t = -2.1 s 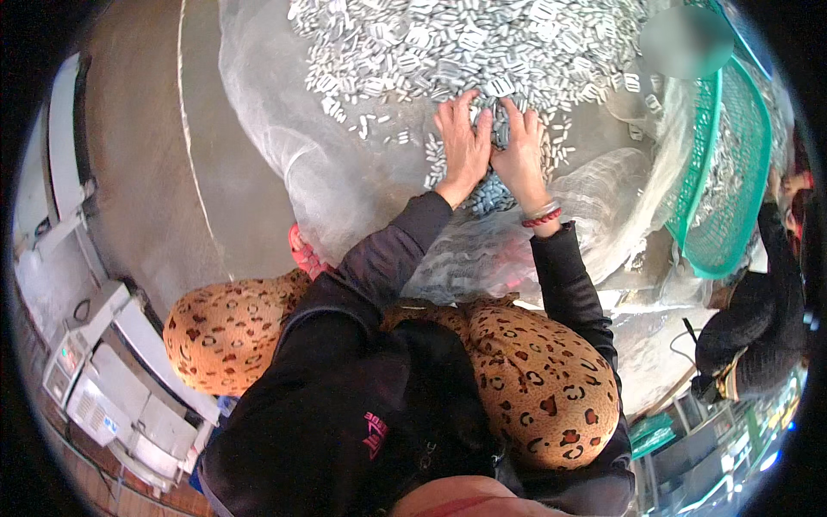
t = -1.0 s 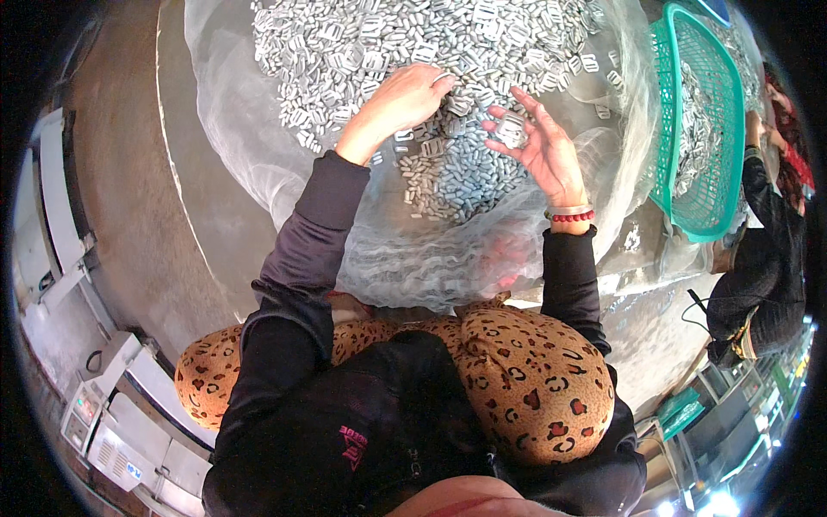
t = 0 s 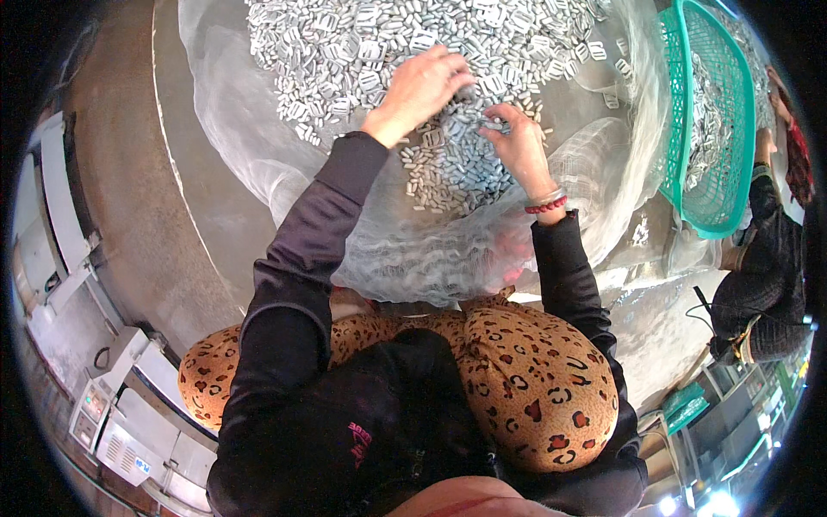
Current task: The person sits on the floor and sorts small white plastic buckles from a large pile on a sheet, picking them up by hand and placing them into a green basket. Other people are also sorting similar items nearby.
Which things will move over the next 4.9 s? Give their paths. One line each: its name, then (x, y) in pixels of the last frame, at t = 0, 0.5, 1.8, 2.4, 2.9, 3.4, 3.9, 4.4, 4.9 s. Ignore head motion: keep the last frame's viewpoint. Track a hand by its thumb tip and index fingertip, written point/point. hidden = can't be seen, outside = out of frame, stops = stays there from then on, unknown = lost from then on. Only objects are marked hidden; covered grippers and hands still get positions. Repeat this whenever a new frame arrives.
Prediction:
handful of white buckles: (498, 124) hidden (510, 164) (497, 153) (497, 149) (496, 145) (504, 141) (511, 138) (519, 134)
handful of white buckles: hidden hidden hidden hidden (372, 89) (361, 73) (344, 98) (389, 106) hidden
left hand: (468, 79)/(460, 71) (453, 96)/(443, 89) (448, 135)/(448, 115) (430, 121)/(433, 95) (401, 104)/(407, 86) (384, 86)/(381, 80) (363, 70)/(366, 82) (371, 136)/(390, 108) (361, 128)/(358, 111)
right hand: (486, 128)/(491, 107) (500, 130)/(506, 138) (488, 171)/(484, 150) (496, 154)/(486, 141) (440, 142)/(445, 141) (477, 122)/(458, 121) (430, 133)/(422, 118) (408, 136)/(416, 129) (519, 102)/(495, 100)

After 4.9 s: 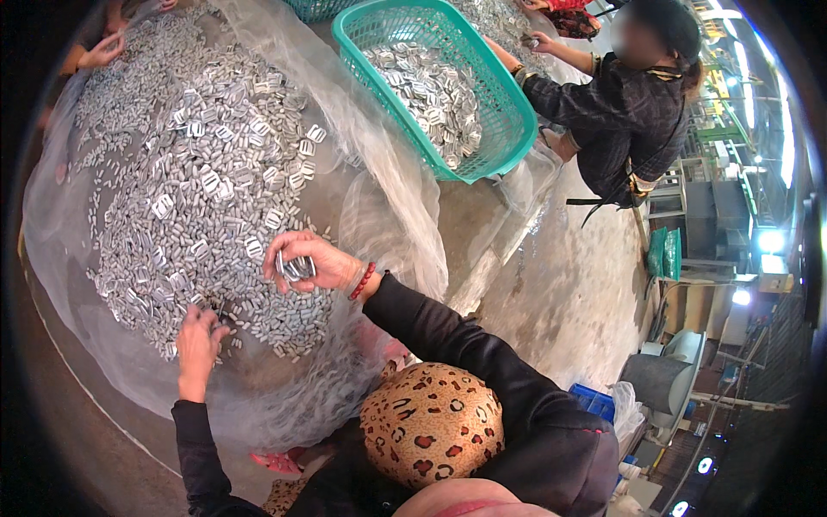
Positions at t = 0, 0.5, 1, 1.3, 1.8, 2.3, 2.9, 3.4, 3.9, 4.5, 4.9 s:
handful of white buckles: (296, 268) (290, 243) hidden hidden hidden hidden hidden hidden hidden hidden hidden
handful of white buckles: hidden hidden hidden (279, 197) (286, 230) (290, 242) (327, 249) (302, 246) (309, 236) (317, 225) (323, 228)
handful of white buckles: hidden hidden hidden hidden (234, 265) (233, 255) hidden hidden (228, 295) (216, 300) (214, 298)
left hand: (219, 334)/(208, 324) (298, 257)/(297, 236) (211, 290)/(198, 308) (247, 259)/(222, 274) (250, 272)/(249, 246) (233, 262)/(239, 241) (243, 249)/(238, 244) (265, 311)/(253, 306) (239, 306)/(226, 295) (215, 271)/(216, 283) (243, 283)/(231, 279)
right hand: (277, 248)/(265, 260) (308, 228)/(293, 208) (518, 90)/(502, 79) (294, 166)/(277, 147) (286, 244)/(273, 227) (293, 249)/(283, 244) (313, 267)/(314, 255) (305, 257)/(301, 252) (280, 281)/(278, 269) (307, 222)/(314, 225) (313, 206)/(314, 216)

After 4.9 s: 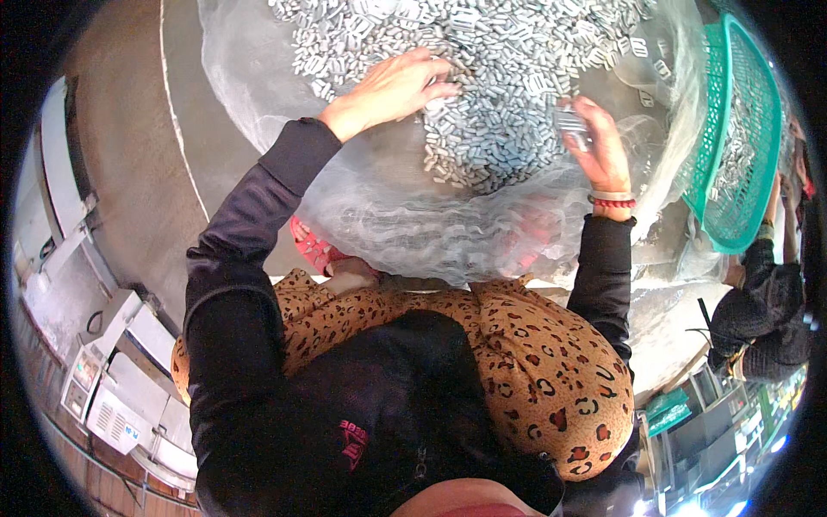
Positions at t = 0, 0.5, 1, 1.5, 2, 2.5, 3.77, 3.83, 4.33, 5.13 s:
handful of white buckles: (570, 123) (587, 115) hidden hidden hidden (611, 156) (552, 87) hidden hidden hidden
handful of white buckles: (411, 74) (410, 71) (409, 67) (403, 96) (424, 87) (459, 75) hidden hidden hidden hidden
left hand: (449, 87)/(435, 73) (434, 120)/(432, 101) (437, 62)/(435, 59) (404, 105)/(401, 89) (413, 118)/(399, 102) (487, 51)/(492, 57) (605, 147)/(610, 127) (594, 157)/(602, 127) (279, 84)/(262, 83) (457, 93)/(437, 80)
right hand: (580, 99)/(571, 106) (586, 78)/(573, 78) (515, 98)/(528, 90) (503, 146)/(494, 134) (460, 115)/(474, 103) (601, 141)/(604, 138) (572, 99)/(543, 87) (558, 96)/(532, 87) (739, 218)/(739, 198) (463, 102)/(461, 93)

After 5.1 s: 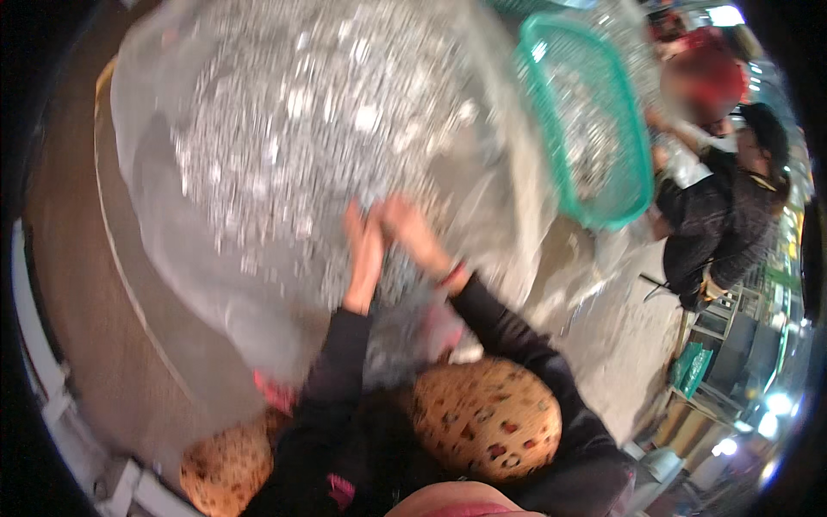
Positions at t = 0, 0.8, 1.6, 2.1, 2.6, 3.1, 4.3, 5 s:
handful of white buckles: hidden (346, 190) (308, 203) (284, 212) (304, 226) hidden (295, 184) hidden
handful of white buckles: hidden hidden (421, 205) (435, 206) (449, 208) (429, 194) hidden hidden
left hand: (374, 203)/(356, 195) (357, 200)/(367, 170) (368, 241)/(357, 221) (302, 196)/(308, 194) (318, 222)/(305, 218) (307, 255)/(302, 243) (284, 153)/(308, 170) (353, 220)/(345, 205)
right hand: (381, 209)/(378, 202) (398, 218)/(388, 194) (421, 196)/(422, 192) (392, 207)/(393, 202) (446, 186)/(435, 199) (435, 187)/(431, 192) (383, 209)/(379, 196) (398, 182)/(399, 162)

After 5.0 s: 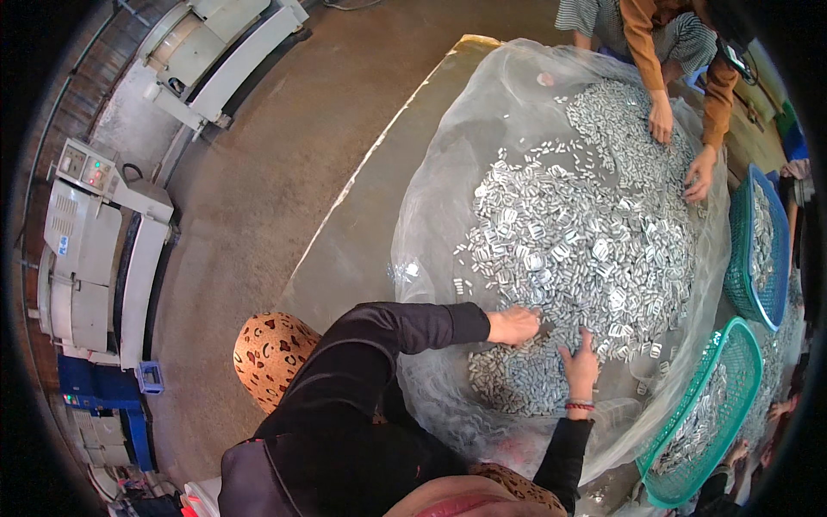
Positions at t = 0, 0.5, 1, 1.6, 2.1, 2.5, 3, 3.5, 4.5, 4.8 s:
handful of white buckles: hidden hidden (530, 264) (531, 316) (507, 278) (521, 277) (588, 366) hidden hidden hidden
handful of white buckles: hidden hidden hidden hidden hidden (586, 350) (580, 367) hidden hidden hidden
left hand: (523, 339)/(529, 326) (549, 327)/(552, 316) (537, 265)/(543, 260) (527, 316)/(521, 311) (517, 289)/(527, 285) (528, 294)/(526, 290) (587, 363)/(604, 358) (589, 301)/(597, 291) (521, 298)/(523, 299) (479, 326)/(484, 308)
right hand: (569, 348)/(580, 338) (570, 354)/(598, 329) (561, 329)/(580, 315) (583, 346)/(582, 359) (592, 330)/(605, 321) (576, 341)/(579, 337) (601, 350)/(596, 331) (725, 416)/(728, 382) (573, 333)/(580, 307) (568, 332)/(581, 324)

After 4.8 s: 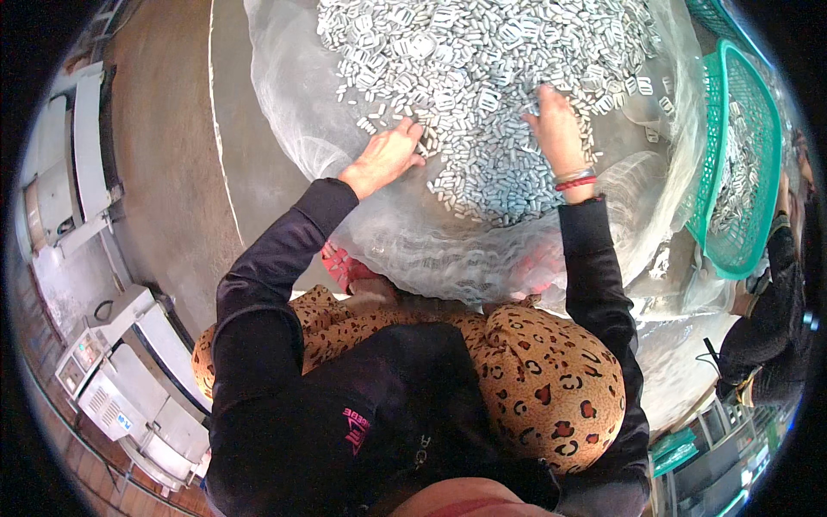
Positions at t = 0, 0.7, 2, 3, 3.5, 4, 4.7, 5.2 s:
handful of white buckles: hidden hidden hidden hidden (489, 135) hidden hidden (469, 74)
handful of white buckles: hidden hidden hidden hidden hidden (567, 111) (570, 123) (572, 130)
left hand: (421, 158)/(413, 136) (454, 113)/(440, 98) (447, 126)/(447, 116) (446, 95)/(456, 67) (483, 152)/(494, 136) (452, 88)/(467, 74) (474, 80)/(464, 66) (487, 86)/(487, 78)
right hand: (528, 110)/(537, 94) (529, 140)/(538, 133) (533, 130)/(535, 130) (738, 166)/(740, 152) (531, 123)/(527, 94) (555, 106)/(545, 99) (543, 72)/(557, 32) (572, 107)/(558, 90)

